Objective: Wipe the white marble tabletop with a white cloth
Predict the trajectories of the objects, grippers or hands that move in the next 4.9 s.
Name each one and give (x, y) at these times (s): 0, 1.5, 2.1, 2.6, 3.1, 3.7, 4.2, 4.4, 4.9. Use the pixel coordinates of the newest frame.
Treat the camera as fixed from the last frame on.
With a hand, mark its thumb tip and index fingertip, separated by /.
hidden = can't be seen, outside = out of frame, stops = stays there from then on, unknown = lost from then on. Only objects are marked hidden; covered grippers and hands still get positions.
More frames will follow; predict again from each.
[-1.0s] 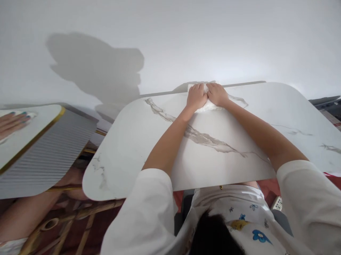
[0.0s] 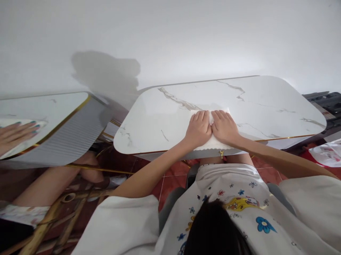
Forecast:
white cloth: (211, 130) (187, 89) (190, 104) (194, 131) (164, 131) (167, 106) (169, 92) (170, 92) (166, 114)
left hand: (208, 124)/(211, 113) (188, 83)/(191, 79) (187, 100)/(190, 92) (192, 126)/(194, 115) (163, 127)/(166, 116) (166, 102)/(169, 94) (168, 89)/(171, 83) (168, 89)/(171, 82) (165, 112)/(168, 101)
right hand: (214, 123)/(208, 116) (188, 82)/(189, 83) (191, 98)/(190, 95) (197, 125)/(195, 116) (165, 126)/(167, 116) (168, 101)/(169, 95) (170, 87)/(170, 84) (170, 87)/(171, 83) (166, 110)/(168, 102)

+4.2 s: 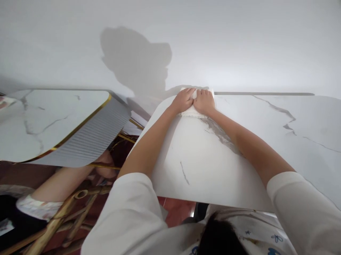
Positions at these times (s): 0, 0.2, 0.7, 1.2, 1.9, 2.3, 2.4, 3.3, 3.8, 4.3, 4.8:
white cloth: (194, 102) (196, 102) (190, 134) (166, 164) (156, 133) (168, 109) (169, 107) (162, 127) (151, 162) (166, 160) (173, 123)
left hand: (194, 99)/(198, 91) (194, 99)/(198, 91) (189, 132)/(194, 118) (169, 161)/(175, 141) (156, 130)/(163, 117) unknown
right hand: (197, 97)/(197, 93) (198, 98)/(198, 92) (192, 130)/(194, 119) (169, 159)/(174, 142) (157, 128)/(162, 118) (168, 103)/(171, 99) (169, 101)/(172, 97) (161, 122)/(166, 112) (150, 156)/(155, 141) (169, 153)/(172, 140) (173, 118)/(175, 111)

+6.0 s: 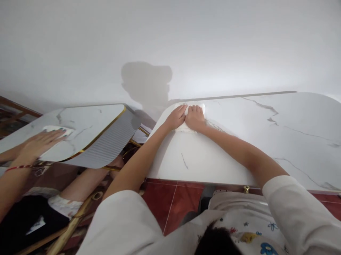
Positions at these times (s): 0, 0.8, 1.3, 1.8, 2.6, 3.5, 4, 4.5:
white cloth: (188, 118) (156, 146) (170, 118) (176, 109) (156, 144) (180, 132) (186, 108) (187, 106)
left hand: (186, 114)/(189, 106) (154, 143)/(160, 129) (169, 115)/(172, 107) (174, 106)/(176, 99) (154, 142)/(158, 127) (180, 129)/(184, 118) (184, 105)/(188, 98) (185, 104)/(188, 96)
right hand: (188, 114)/(190, 108) (155, 141)/(159, 130) (169, 114)/(171, 108) (174, 104)/(176, 100) (154, 141)/(159, 128) (181, 129)/(183, 120) (187, 104)/(188, 99) (187, 104)/(188, 98)

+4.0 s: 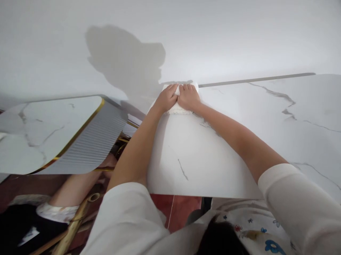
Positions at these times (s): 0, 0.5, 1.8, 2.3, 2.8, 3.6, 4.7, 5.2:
white cloth: (180, 98) (180, 95) (195, 163) (198, 122) (198, 96) (200, 106) (232, 141) (227, 97)
left hand: (177, 94)/(181, 84) (178, 93)/(181, 82) (193, 158)/(195, 138) (195, 118)/(199, 107) (198, 92)/(201, 82) (198, 104)/(201, 92) (230, 139)/(232, 126) (224, 92)/(226, 86)
right hand: (180, 92)/(181, 86) (180, 92)/(181, 85) (196, 162)/(195, 141) (198, 121)/(198, 110) (199, 93)/(199, 85) (202, 104)/(202, 94) (237, 138)/(230, 123) (230, 91)/(225, 87)

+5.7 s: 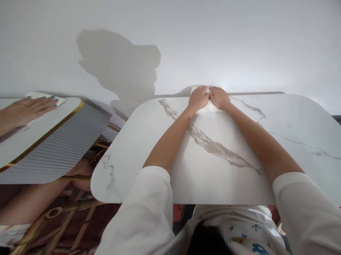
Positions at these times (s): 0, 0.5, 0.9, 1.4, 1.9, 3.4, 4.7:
white cloth: (209, 99) (209, 110) (208, 148) (236, 166) (233, 124) (233, 143) (237, 106)
left hand: (205, 94)/(210, 91) (206, 107)/(208, 99) (204, 144)/(207, 131) (235, 161)/(235, 143) (232, 119)/(233, 113) (232, 140)/(233, 125) (236, 101)/(239, 98)
right hand: (211, 93)/(208, 90) (212, 107)/(209, 101) (210, 144)/(207, 134) (242, 162)/(233, 145) (238, 118)/(231, 109) (238, 140)/(233, 126) (241, 102)/(236, 95)

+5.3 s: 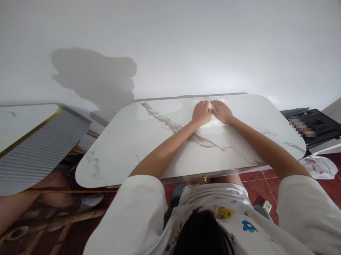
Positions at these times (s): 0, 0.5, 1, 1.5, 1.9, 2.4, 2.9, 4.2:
white cloth: (210, 113) (215, 152) (243, 146) (231, 113) (224, 101) (231, 117) (244, 151) (237, 99)
left hand: (209, 109)/(211, 103) (212, 147)/(212, 133) (244, 143)/(238, 128) (230, 109)/(228, 103) (224, 97)/(224, 92) (231, 115)/(227, 105) (248, 150)/(241, 134) (239, 96)/(237, 90)
right hand: (213, 109)/(210, 102) (217, 147)/(212, 134) (246, 140)/(236, 128) (232, 109)/(227, 103) (227, 97)/(224, 92) (232, 113)/(228, 106) (248, 149)/(241, 132) (241, 95)/(237, 92)

